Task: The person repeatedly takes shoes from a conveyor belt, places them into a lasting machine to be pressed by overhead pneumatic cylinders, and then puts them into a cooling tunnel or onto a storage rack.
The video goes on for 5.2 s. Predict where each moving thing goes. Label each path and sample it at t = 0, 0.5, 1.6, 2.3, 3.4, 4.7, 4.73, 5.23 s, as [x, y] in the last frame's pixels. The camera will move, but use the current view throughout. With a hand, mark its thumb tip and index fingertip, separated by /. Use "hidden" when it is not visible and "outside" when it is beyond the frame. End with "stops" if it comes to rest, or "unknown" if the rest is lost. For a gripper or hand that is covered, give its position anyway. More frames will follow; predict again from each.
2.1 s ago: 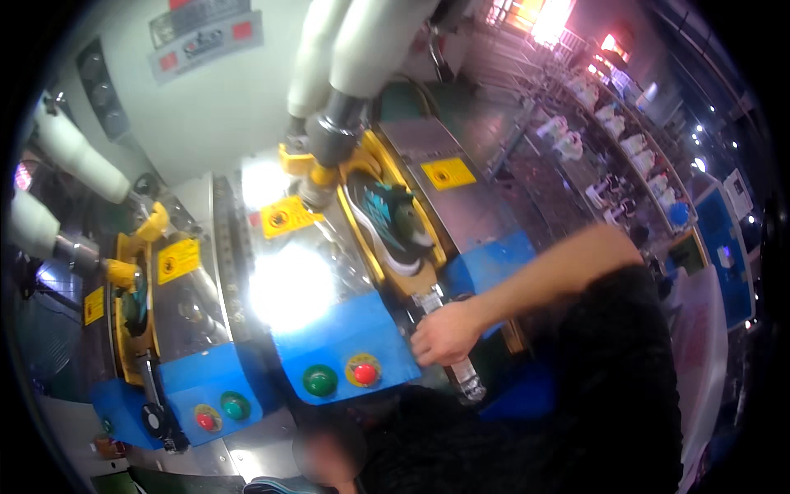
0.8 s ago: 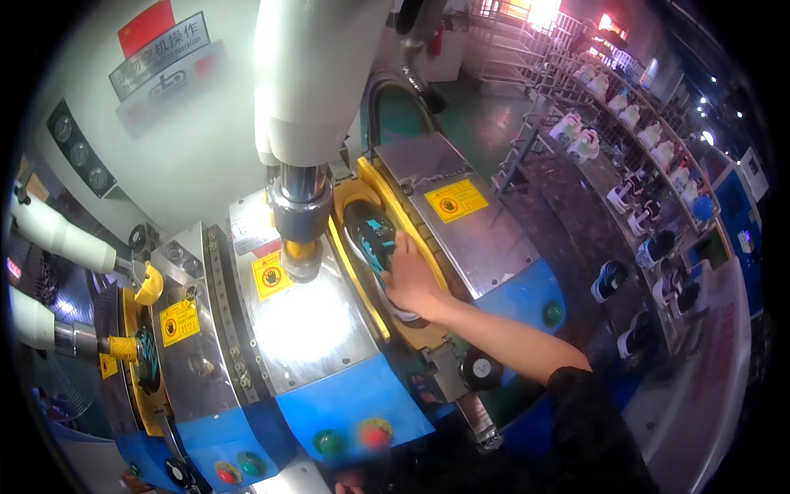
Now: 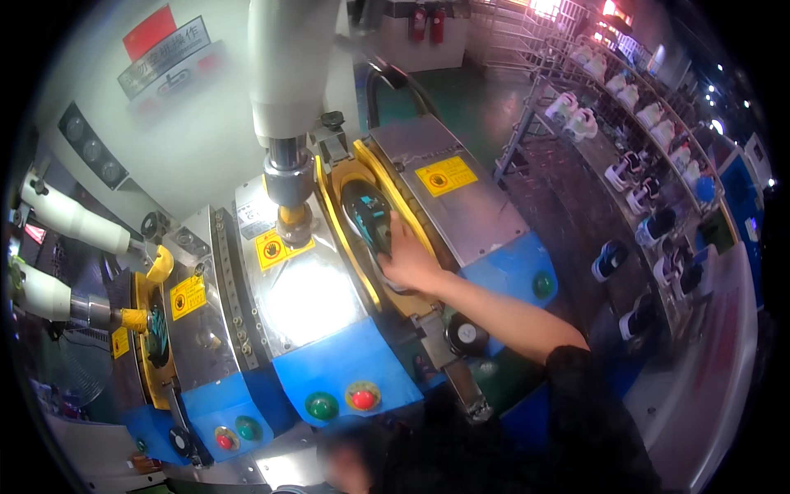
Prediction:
heel clamp with black knob: [465, 333] [458, 352] [462, 331] [509, 361] stops
white press cylinder with lever: [291, 68] [291, 68] [291, 68] [293, 25] [301, 50] hidden hidden hidden
left hand: [347, 453]/[348, 448] [340, 454]/[340, 448] [344, 448]/[344, 443] [162, 116]/[151, 91] unknown
right hand: [383, 257]/[399, 213] [452, 388]/[427, 381] [423, 295]/[430, 294] [350, 82]/[362, 80] [379, 77]/[391, 89] outside outside outside

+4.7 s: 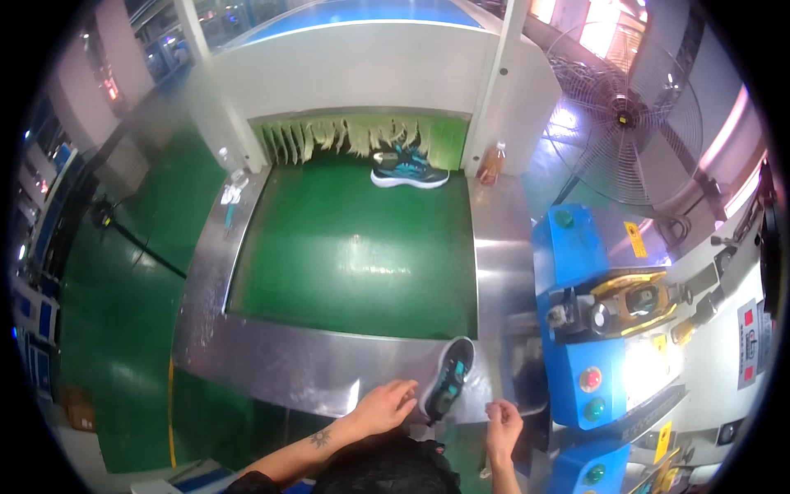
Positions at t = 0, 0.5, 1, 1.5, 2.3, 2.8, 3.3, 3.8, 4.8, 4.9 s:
black and teal sneaker: [636, 303] [636, 303] [636, 303] [636, 303] [642, 312] [526, 195] [388, 380] [417, 379] [487, 372] hidden
black and teal sneaker: [409, 168] [409, 168] [380, 274] [399, 323] [603, 407] [650, 284] [645, 248] [655, 253] [643, 263] [646, 265]
heel clamp with black knob: [597, 316] [597, 316] [597, 316] [597, 316] [597, 316] [597, 316] [597, 316] [598, 329] [571, 352] [573, 349]
left hand: [412, 402]/[413, 387] [296, 283]/[287, 267] [303, 269]/[292, 255] [399, 333]/[434, 336] [633, 315]/[637, 298] [473, 201]/[470, 193] [363, 417]/[351, 387] [558, 355]/[556, 320] [534, 350]/[539, 329] [535, 351]/[540, 330]
right hand: [494, 405]/[492, 401] [407, 181]/[404, 149] [374, 286]/[406, 279] [399, 445]/[450, 402] [566, 471]/[582, 457] [664, 299]/[656, 305] [659, 245]/[677, 239] [613, 297]/[627, 283] [646, 254]/[660, 259] [649, 259]/[661, 266]

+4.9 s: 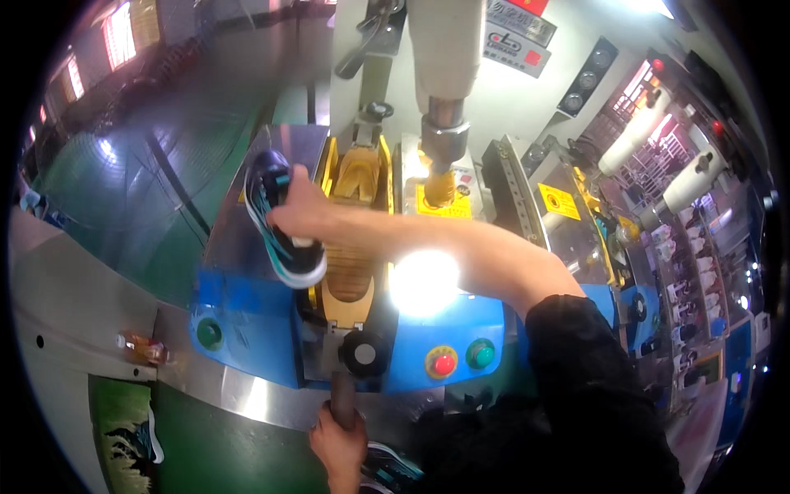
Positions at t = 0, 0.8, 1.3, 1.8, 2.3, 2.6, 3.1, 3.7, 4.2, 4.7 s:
black and teal sneaker: [284, 220] [354, 237] [351, 235] [357, 210] stops
heel clamp with black knob: [363, 353] [372, 357] [369, 370] [371, 366] [383, 356] [362, 354] [372, 350] stops
white press cylinder with lever and yellow cord: [447, 47] [447, 47] [447, 47] [447, 47] [447, 47] [447, 47] [447, 47] outside outside outside
left hand: [356, 417]/[331, 403] [356, 415]/[324, 401] [356, 415]/[326, 405] [344, 440]/[316, 430] [358, 421]/[332, 413] [341, 418]/[321, 411] [328, 36]/[283, 6] outside/[393, 23] outside/[388, 28] outside/[394, 17]
right hand: [276, 215]/[297, 180] [347, 224]/[371, 200] [344, 230]/[365, 197] [343, 236]/[360, 189] [315, 398]/[300, 375] [329, 377]/[308, 358] outside outside unknown

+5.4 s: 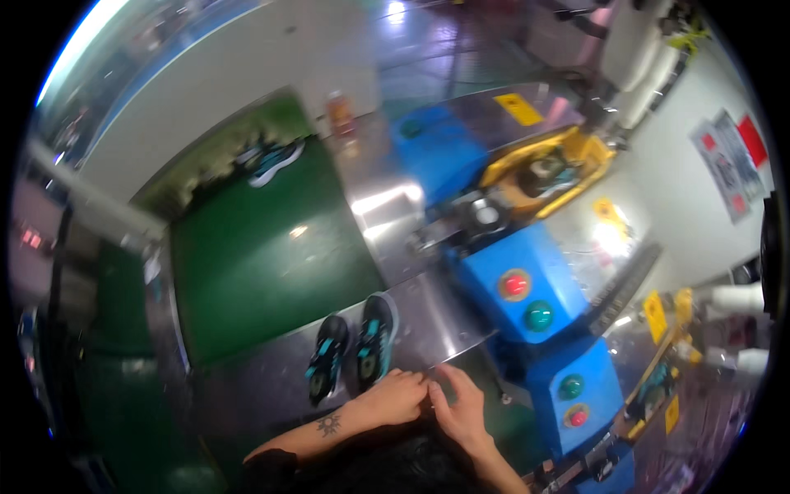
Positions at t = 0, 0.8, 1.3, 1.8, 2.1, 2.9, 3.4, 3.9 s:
black and teal sneaker: [327, 358] [334, 341] [309, 486] outside outside hidden hidden hidden
black and teal sneaker: [375, 338] [373, 342] outside outside outside hidden hidden hidden
left hand: [423, 402]/[427, 388] [330, 369]/[326, 340] [267, 487]/[330, 473] outside outside [271, 429]/[285, 427] [185, 305]/[177, 298] [176, 329]/[171, 318]
right hand: [436, 386]/[443, 368] [365, 352]/[391, 339] outside outside outside [67, 387]/[59, 366] [99, 275]/[101, 263] [258, 154]/[255, 140]

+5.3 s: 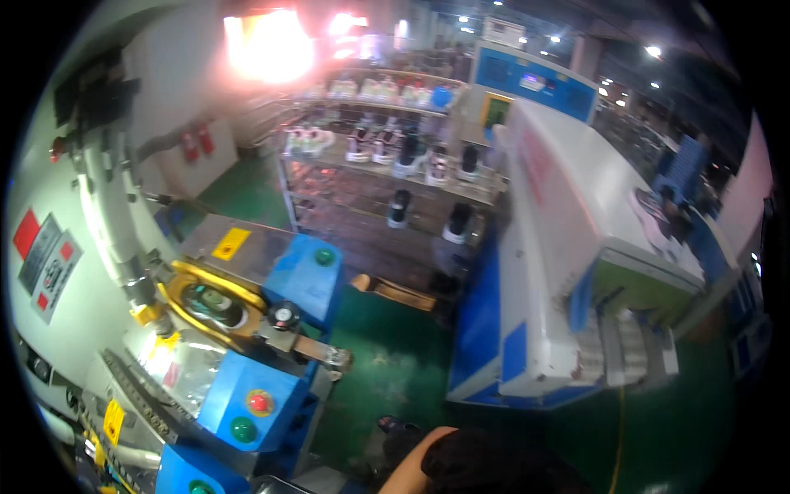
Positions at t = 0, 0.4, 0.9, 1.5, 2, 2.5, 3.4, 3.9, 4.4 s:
black and teal sneaker: hidden hidden hidden [135, 483] [135, 483] [135, 483] hidden outside outside
black and teal sneaker: hidden hidden outside outside outside outside outside [128, 458] [129, 467]
left hand: [329, 449]/[331, 430] [345, 462]/[338, 437] outside outside outside outside unknown
right hand: outside outside outside outside outside outside [145, 483]/[153, 489] [128, 466]/[119, 447] unknown

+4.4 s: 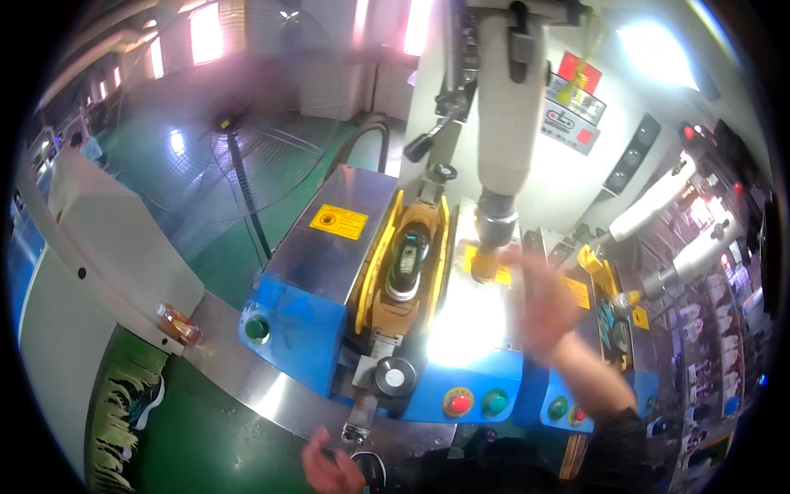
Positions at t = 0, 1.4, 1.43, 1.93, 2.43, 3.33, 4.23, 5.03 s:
black and teal sneaker: [367, 473] hidden hidden [381, 482] outside outside outside hidden
black and teal sneaker: hidden hidden hidden hidden [123, 463] [123, 463] outside hidden
white press cylinder with lever and yellow cord: [509, 111] [504, 92] [498, 94] [528, 90] [528, 90] hidden hidden hidden
left hand: [337, 457]/[313, 435] [464, 116]/[453, 124] [462, 119]/[451, 125] [366, 465]/[334, 454] outside outside outside outside
right hand: [514, 275]/[513, 249] [558, 23]/[562, 6] [564, 26]/[565, 20] [497, 432]/[495, 398] outside outside [165, 489]/[163, 475] unknown

